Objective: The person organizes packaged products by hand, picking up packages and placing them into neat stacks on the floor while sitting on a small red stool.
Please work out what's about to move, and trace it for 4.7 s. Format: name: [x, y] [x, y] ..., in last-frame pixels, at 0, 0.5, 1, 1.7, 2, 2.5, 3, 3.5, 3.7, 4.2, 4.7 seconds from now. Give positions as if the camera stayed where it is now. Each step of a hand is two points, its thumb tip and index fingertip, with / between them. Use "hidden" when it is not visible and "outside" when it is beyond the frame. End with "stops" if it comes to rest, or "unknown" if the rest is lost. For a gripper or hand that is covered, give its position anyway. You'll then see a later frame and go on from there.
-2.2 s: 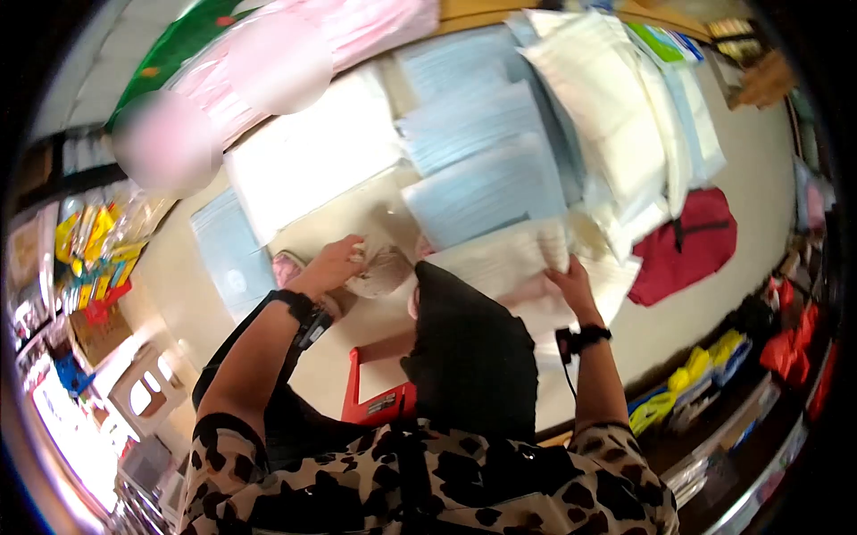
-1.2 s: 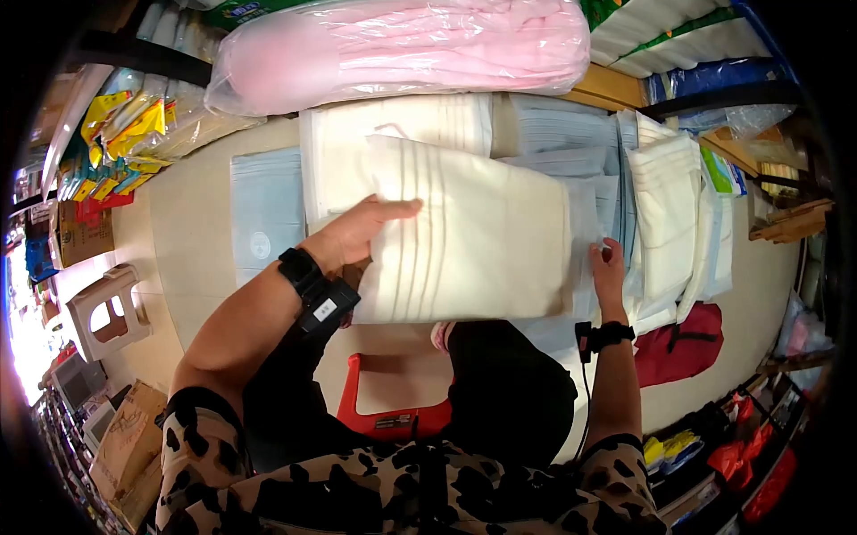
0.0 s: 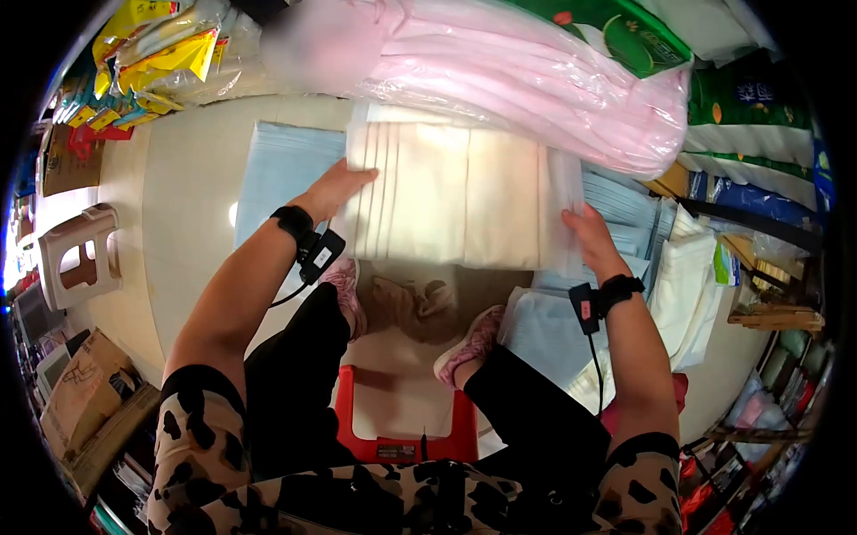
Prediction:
cream towel in plastic sleeve: [458, 191] [448, 183] [449, 179] [458, 174] stops
cream towel in plastic sleeve: [550, 418] [550, 418] [550, 418] [550, 418] [550, 418] [550, 418] [550, 418] [544, 412] [548, 438] [656, 457] [637, 378]
left hand: [380, 172]/[380, 167] [368, 157]/[350, 145] [363, 168]/[343, 153] [448, 264]/[442, 241] [500, 398]/[487, 367] [521, 438]/[510, 416] [513, 432]/[504, 411] [479, 421]/[467, 400] [504, 419]/[494, 398] [524, 436]/[523, 408] [580, 427]/[577, 361]
right hand: [562, 213]/[558, 204] [540, 211]/[544, 207] [540, 209]/[554, 201] [611, 405]/[609, 402] [561, 421]/[567, 421] [587, 395]/[593, 387] [584, 422]/[594, 413] [585, 397]/[586, 396] [596, 429]/[594, 431] [675, 525]/[678, 510] [736, 446]/[734, 428]

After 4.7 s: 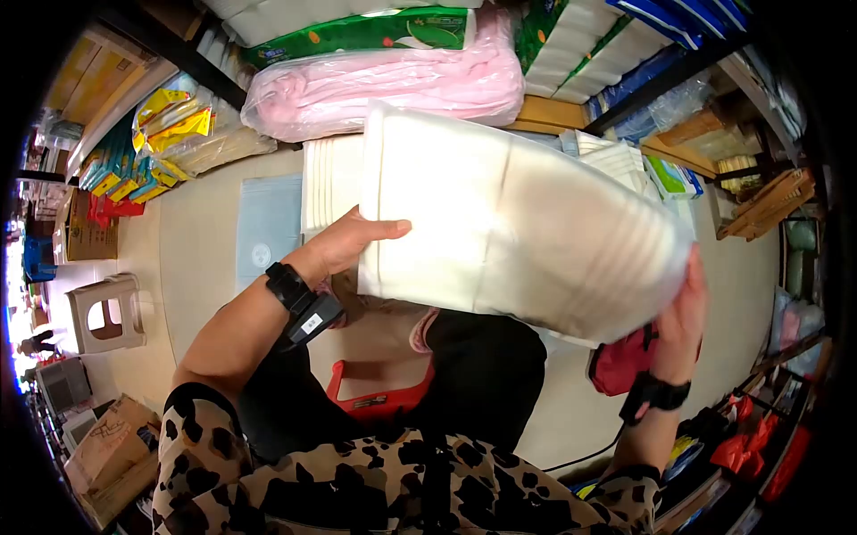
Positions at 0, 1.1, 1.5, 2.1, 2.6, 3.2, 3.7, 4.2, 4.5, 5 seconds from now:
cream towel in plastic sleeve: [509, 221] [382, 185] [372, 177] [372, 180] [387, 162] stops
cream towel in plastic sleeve: [619, 163] [619, 163] [619, 163] [619, 163] [619, 163] [619, 163] [619, 189] [402, 231] [344, 222] [331, 224]
left hand: [412, 225]/[418, 204] [317, 191]/[318, 193] [318, 185]/[320, 190] [318, 189]/[304, 178] [304, 189]/[292, 179] [359, 217]/[363, 214] [338, 231]/[347, 228] [300, 206]/[338, 221] [276, 229]/[289, 202] [245, 233]/[259, 197]
right hand: [694, 247]/[673, 229] [439, 174]/[440, 171] [434, 158]/[431, 153] [441, 167]/[450, 169] [522, 168]/[525, 166] [595, 257]/[630, 247] [632, 236]/[636, 228] [484, 257]/[461, 232] [426, 273]/[411, 243] [428, 218]/[420, 226]

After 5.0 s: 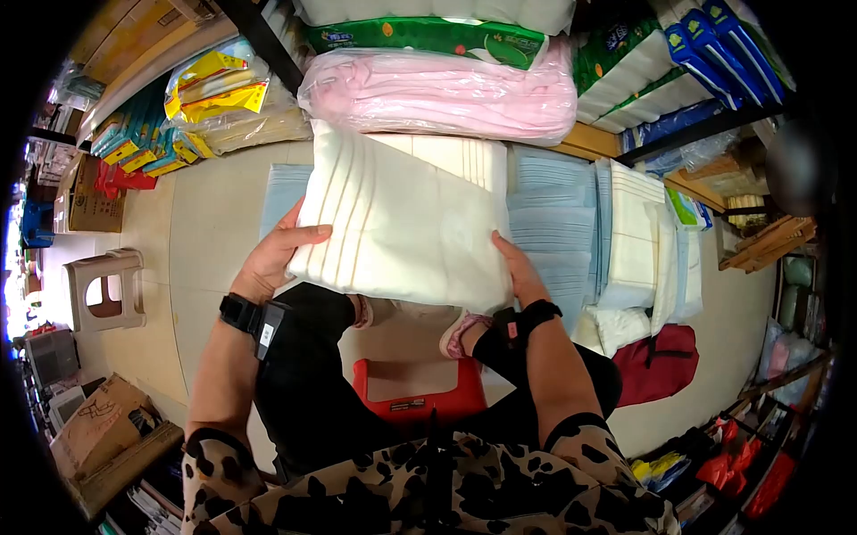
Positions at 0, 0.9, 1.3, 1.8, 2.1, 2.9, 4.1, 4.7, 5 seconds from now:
cream towel in plastic sleeve: [402, 227] [424, 182] [426, 184] [442, 172] [442, 172] [442, 172] [442, 172] hidden hidden
cream towel in plastic sleeve: [632, 238] [632, 238] [632, 238] [632, 238] [632, 238] [645, 235] [442, 206] [429, 175] [428, 180]
left hand: [331, 230]/[340, 191] [357, 194]/[345, 186] [355, 197]/[339, 188] [445, 198]/[448, 191] [473, 259]/[476, 255] [439, 285]/[444, 279] [345, 203]/[351, 204] [365, 205]/[350, 200] [365, 216]/[346, 201]
right hand: [493, 232]/[478, 238] [491, 178]/[498, 171] [491, 179]/[504, 176] [638, 272]/[636, 274] [628, 284]/[622, 292] [628, 271]/[624, 270] [542, 236]/[537, 209] [500, 204]/[508, 200] [492, 210]/[504, 206]

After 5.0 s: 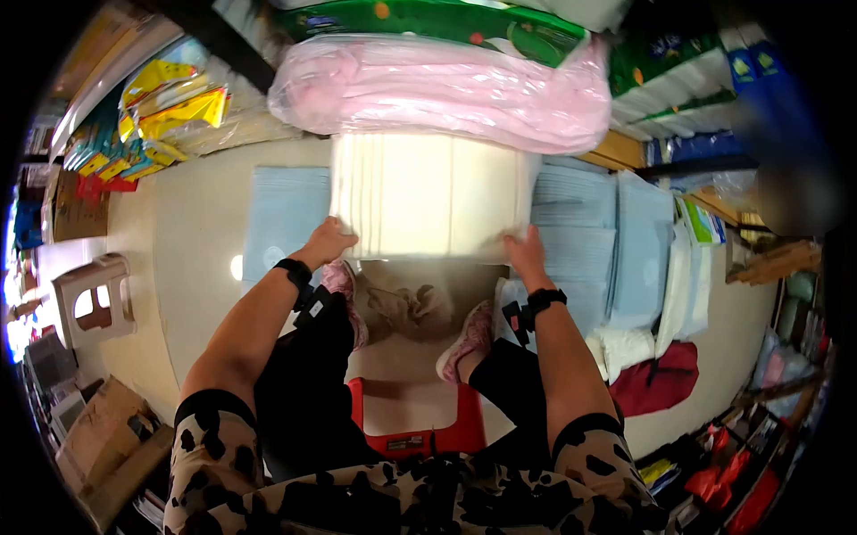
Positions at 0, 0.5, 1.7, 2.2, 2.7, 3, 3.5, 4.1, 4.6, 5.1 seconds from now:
blue towel in plastic sleeve: [512, 318] [512, 318] [536, 309] [627, 310] [388, 112] [245, 262] [223, 286] [293, 246] [280, 242] [280, 242]
left hand: [357, 239]/[335, 217] [350, 234]/[343, 216] [386, 400]/[393, 378] [364, 409]/[376, 384] [230, 409]/[266, 352] [168, 385]/[181, 358] [165, 325]/[178, 307] [270, 300]/[281, 300] [278, 319]/[285, 326] [221, 267]/[248, 245]
right hand: [505, 235]/[518, 228] [648, 287]/[645, 280] [567, 348]/[578, 339] [657, 367]/[660, 355] [583, 446]/[534, 333] [208, 323]/[215, 298] [337, 271]/[337, 264] [375, 276]/[373, 276] [454, 270]/[452, 267] [590, 296]/[591, 293]

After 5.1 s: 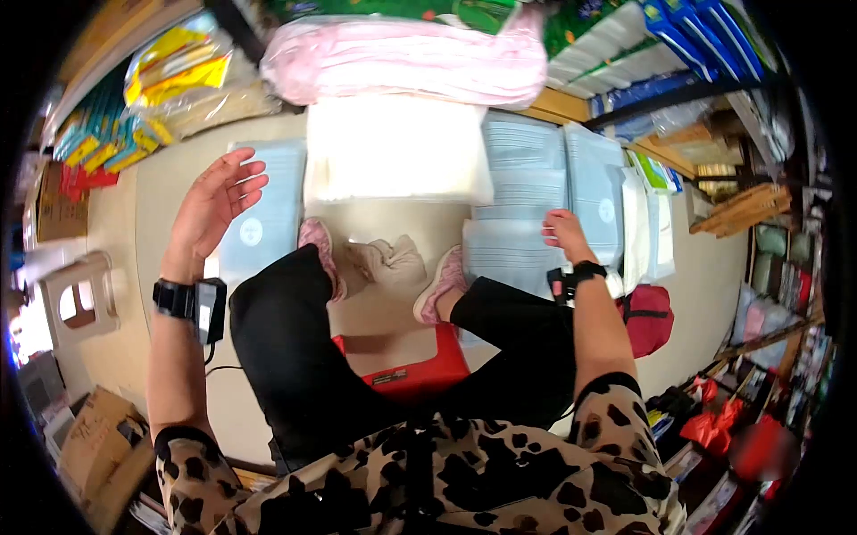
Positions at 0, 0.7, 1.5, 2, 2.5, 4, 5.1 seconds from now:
blue towel in plastic sleeve: [509, 254] [511, 253] [508, 266] [378, 182] [223, 191] [241, 218] [257, 183]
left hand: [232, 160]/[252, 151] [414, 206]/[419, 209] [393, 212]/[391, 205] [224, 198]/[267, 170] [160, 270]/[171, 239] [249, 271]/[257, 269] [231, 260]/[237, 257]
right hand: [545, 217]/[546, 216] [506, 246]/[509, 232] [620, 268]/[614, 240] [685, 140]/[641, 108] [377, 106]/[383, 78] [272, 191]/[278, 187] [474, 221]/[468, 221]

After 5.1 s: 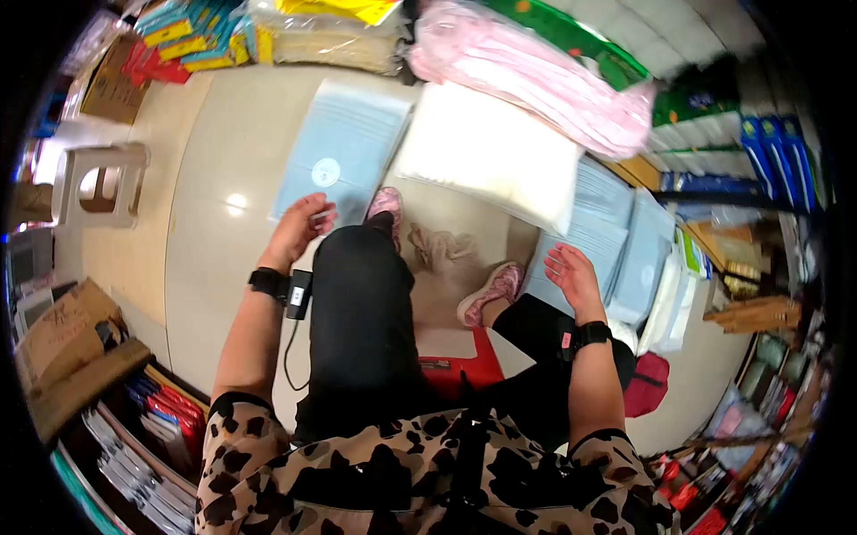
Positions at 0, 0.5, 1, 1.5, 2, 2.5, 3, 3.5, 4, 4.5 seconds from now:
cream towel in plastic sleeve: [623, 334] [623, 334] [623, 334] [623, 334] [623, 334] [663, 363] [734, 289] [604, 274] [535, 252] [509, 148]
left hand: [321, 199]/[325, 199] [430, 245]/[442, 233] [418, 240]/[431, 218] [477, 237]/[475, 221] [581, 299]/[568, 286] [618, 328]/[615, 313] [663, 356]/[679, 321] [641, 267]/[632, 251] [440, 157]/[458, 160] [432, 147]/[427, 151]
right hand: [565, 248]/[558, 246] [664, 354]/[659, 343] [675, 427]/[674, 417] [613, 410]/[612, 407] [610, 354]/[599, 356] [671, 371]/[668, 371] [733, 386]/[728, 384] [661, 303]/[651, 282] [628, 268]/[622, 243] [580, 150]/[579, 132]

